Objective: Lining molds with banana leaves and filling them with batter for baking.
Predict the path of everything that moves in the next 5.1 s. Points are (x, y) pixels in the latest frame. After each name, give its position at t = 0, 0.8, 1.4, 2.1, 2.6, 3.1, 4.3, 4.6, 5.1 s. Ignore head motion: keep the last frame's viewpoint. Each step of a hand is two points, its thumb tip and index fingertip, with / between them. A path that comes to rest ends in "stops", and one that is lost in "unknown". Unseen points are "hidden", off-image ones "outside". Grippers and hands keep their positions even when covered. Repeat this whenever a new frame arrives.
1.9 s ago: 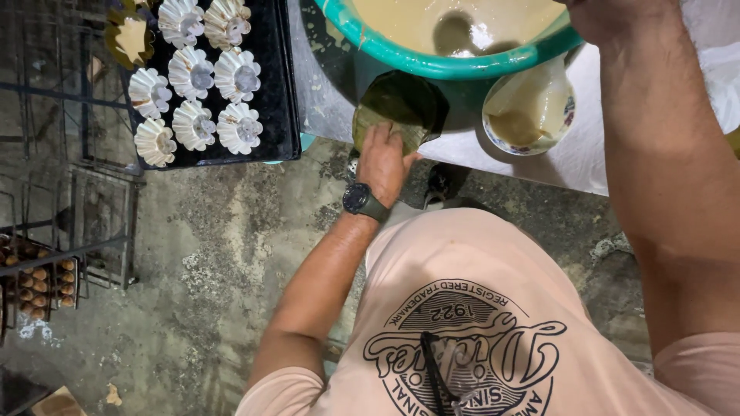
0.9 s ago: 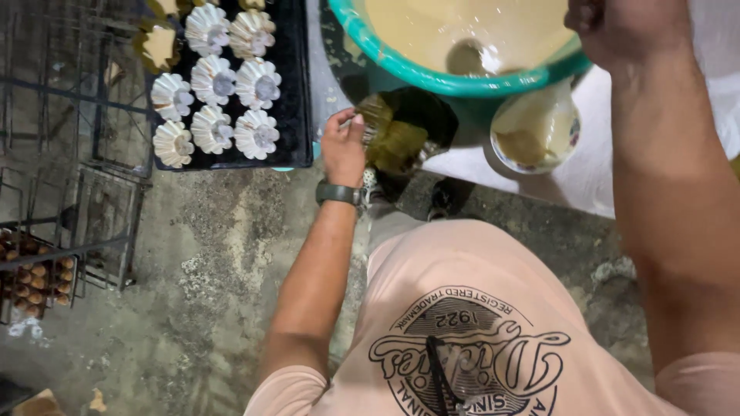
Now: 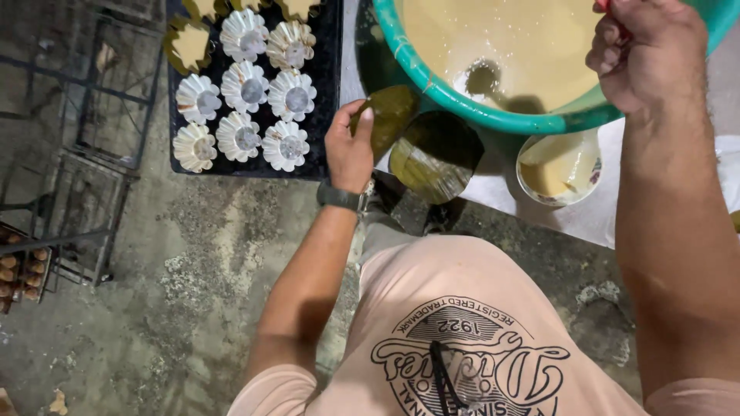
red plastic measuring scoop: (601, 5) (600, 44) (558, 154) (557, 147) stops
round green banana leaf piece: (385, 118) (413, 149) (415, 148) (399, 151) (407, 143) (409, 147) (403, 170) (405, 168) (410, 167)
left hand: (371, 113)/(367, 102) (395, 142)/(398, 125) (404, 138)/(405, 117) (381, 139)/(388, 126) (413, 173)/(405, 153) (414, 178)/(413, 167) (419, 188)/(413, 176) (419, 187)/(419, 180) (387, 189)/(386, 177)
right hand: outside/(616, 5) (638, 89)/(626, 108) (551, 173)/(578, 160) (419, 173)/(416, 147) (420, 177)/(422, 139) (412, 235)/(417, 162) (431, 192)/(419, 171) (432, 191)/(420, 171) (493, 115)/(489, 117)

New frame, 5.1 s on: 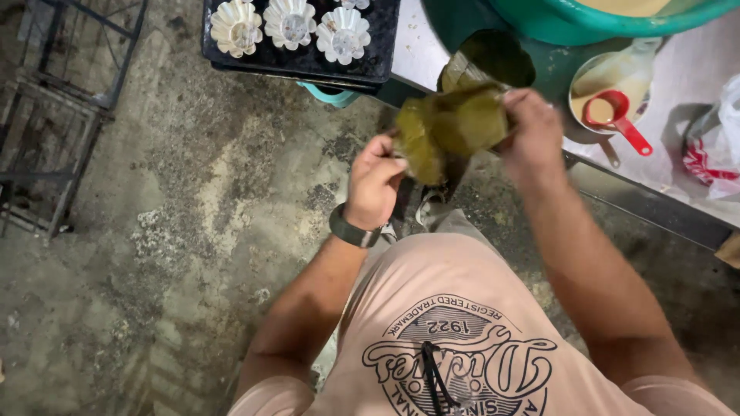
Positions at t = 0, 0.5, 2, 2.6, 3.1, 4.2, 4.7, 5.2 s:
round green banana leaf piece: (423, 141) (384, 157) (399, 116) (376, 110) (373, 107) (348, 29) (345, 16) (357, 36)
torn green banana leaf piece: (476, 119) (587, 88) hidden hidden hidden hidden hidden hidden
left hand: (399, 162)/(399, 149) (357, 158)/(358, 135) (358, 83)/(378, 68) (347, 113)/(336, 87) (342, 104)/(332, 80) (322, 35)/(308, 9) (353, 50)/(357, 31) (358, 62)/(371, 51)
right hand: (508, 97)/(505, 99) (504, 94)/(508, 97) outside (403, 97)/(403, 98) (403, 92)/(407, 94) (378, 19)/(384, 9) (374, 22)/(383, 12) (495, 76)/(502, 68)

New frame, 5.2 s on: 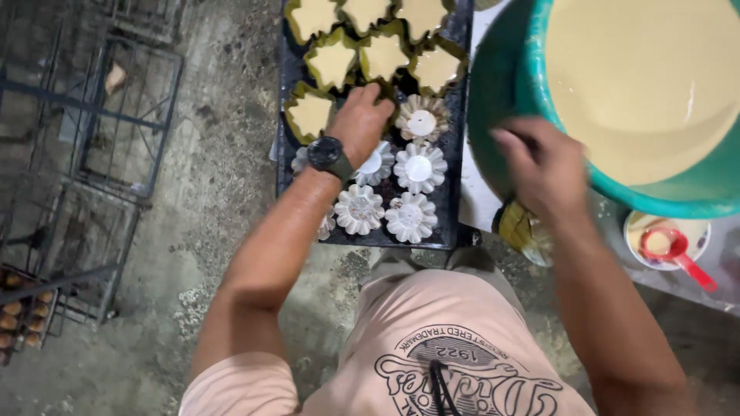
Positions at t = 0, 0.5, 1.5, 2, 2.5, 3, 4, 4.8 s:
red plastic measuring scoop: (671, 250) (648, 276) (682, 185) (525, 127) (555, 110) (372, 117) (383, 90) (687, 90)
round green banana leaf piece: (376, 97) (460, 138) (448, 139) (398, 127) (383, 128) (313, 158) stops
left hand: (377, 119)/(388, 109) (374, 134)/(381, 124) (377, 140)/(370, 129) (338, 157)/(355, 147) (368, 161)/(358, 138) (373, 159)/(334, 94) (324, 145)/(319, 130) (453, 21)/(434, 12)
right hand: (502, 137)/(508, 130) (692, 311)/(711, 305) (700, 223)/(697, 222) (557, 146)/(549, 139) (584, 134)/(574, 140) (413, 129)/(411, 123) (422, 114)/(419, 106) (711, 140)/(689, 153)

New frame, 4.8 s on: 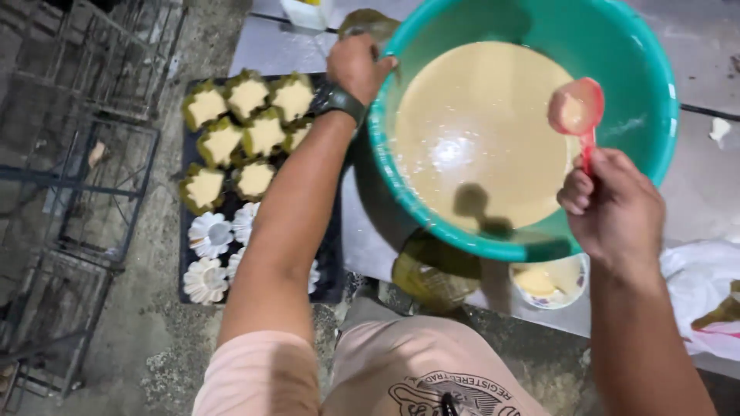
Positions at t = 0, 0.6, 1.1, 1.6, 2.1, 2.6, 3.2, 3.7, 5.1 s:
red plastic measuring scoop: (577, 113) (623, 144) (597, 123) (546, 167) (539, 143) (573, 110) (560, 131) (531, 124) (455, 159)
round green banana leaf piece: (437, 269) (437, 269) (437, 269) (437, 269) (402, 241) (250, 173) (290, 190) (292, 180) (306, 191)
left hand: (394, 60)/(378, 52) (396, 33)/(393, 27) (395, 99)/(390, 82) (416, 267)/(411, 239) (408, 238)/(407, 227) (258, 158)/(258, 136) (347, 203)/(334, 173) (320, 194)/(328, 181) (334, 199)/(322, 192)
right hand: (602, 154)/(587, 165) (643, 187)/(627, 196) (619, 164)/(605, 172) (553, 159)/(549, 169) (559, 156)/(553, 167) (602, 155)/(599, 163) (585, 173)/(581, 184) (560, 158)/(559, 166) (488, 176)/(483, 184)

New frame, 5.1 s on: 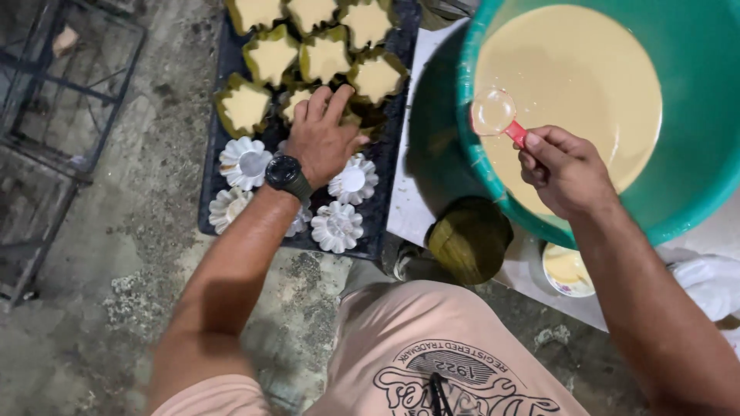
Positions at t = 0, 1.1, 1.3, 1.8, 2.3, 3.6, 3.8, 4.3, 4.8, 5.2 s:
red plastic measuring scoop: (497, 116) (380, 93) (389, 87) (441, 45) hidden (622, 33) (630, 48) (621, 55) (601, 65) (560, 70)
round green banana leaf piece: (469, 240) (469, 240) (469, 240) (469, 240) (469, 240) (221, 120) (274, 139) (277, 143) (280, 143) (285, 143)
left hand: (361, 144)/(348, 134) (351, 172)/(285, 109) (362, 171)/(337, 135) (360, 124)/(357, 119) (359, 134)/(348, 122) (255, 146)/(260, 121) (305, 163)/(307, 137) (294, 152)/(304, 129) (293, 154)/(305, 138) (287, 146)/(295, 128)
right hand: (529, 137)/(521, 144) (424, 129)/(419, 119) (425, 120)/(422, 111) (481, 87)/(474, 95) (589, 88)/(596, 105) (658, 95)/(651, 98) (659, 103)/(649, 107) (649, 99)/(638, 110) (627, 98)/(620, 103) (591, 92)/(586, 101)

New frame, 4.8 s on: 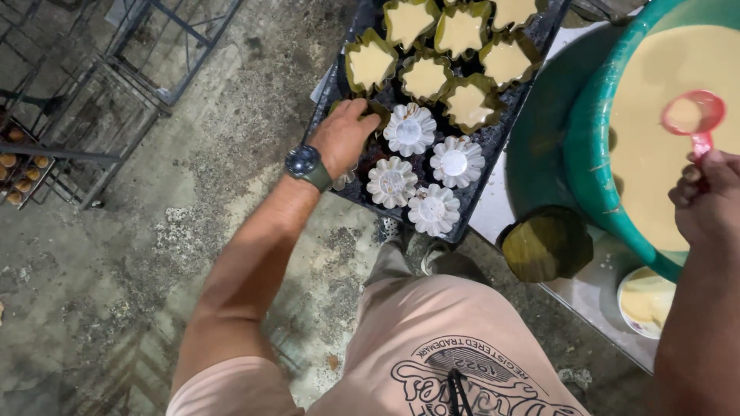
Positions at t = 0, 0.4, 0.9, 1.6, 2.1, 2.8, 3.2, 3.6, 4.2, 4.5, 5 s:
red plastic measuring scoop: (694, 118) (649, 112) (592, 129) (622, 125) (384, 113) (379, 75) (390, 100) (391, 100) (399, 65) (422, 76) hidden
round green banana leaf piece: (360, 117) (362, 118) (370, 124) (361, 120) (386, 127) stops
left hand: (361, 132)/(376, 119) (356, 123)/(368, 107) (351, 140)/(369, 132) (365, 142)/(359, 133) (389, 151)/(343, 92) (380, 209)/(324, 149) (390, 208)/(355, 164) (389, 209)/(337, 162) (332, 301)/(324, 309) (352, 273)/(347, 278) (503, 240)/(507, 199)
right hand: (713, 157)/(704, 161) (677, 143)/(668, 150) (619, 159)/(612, 142) (654, 156)/(642, 163) (424, 126)/(425, 121) (440, 123)/(424, 103) (445, 142)/(428, 127) (447, 131)/(440, 126) (444, 101)/(440, 89) (458, 90)/(455, 95) unknown

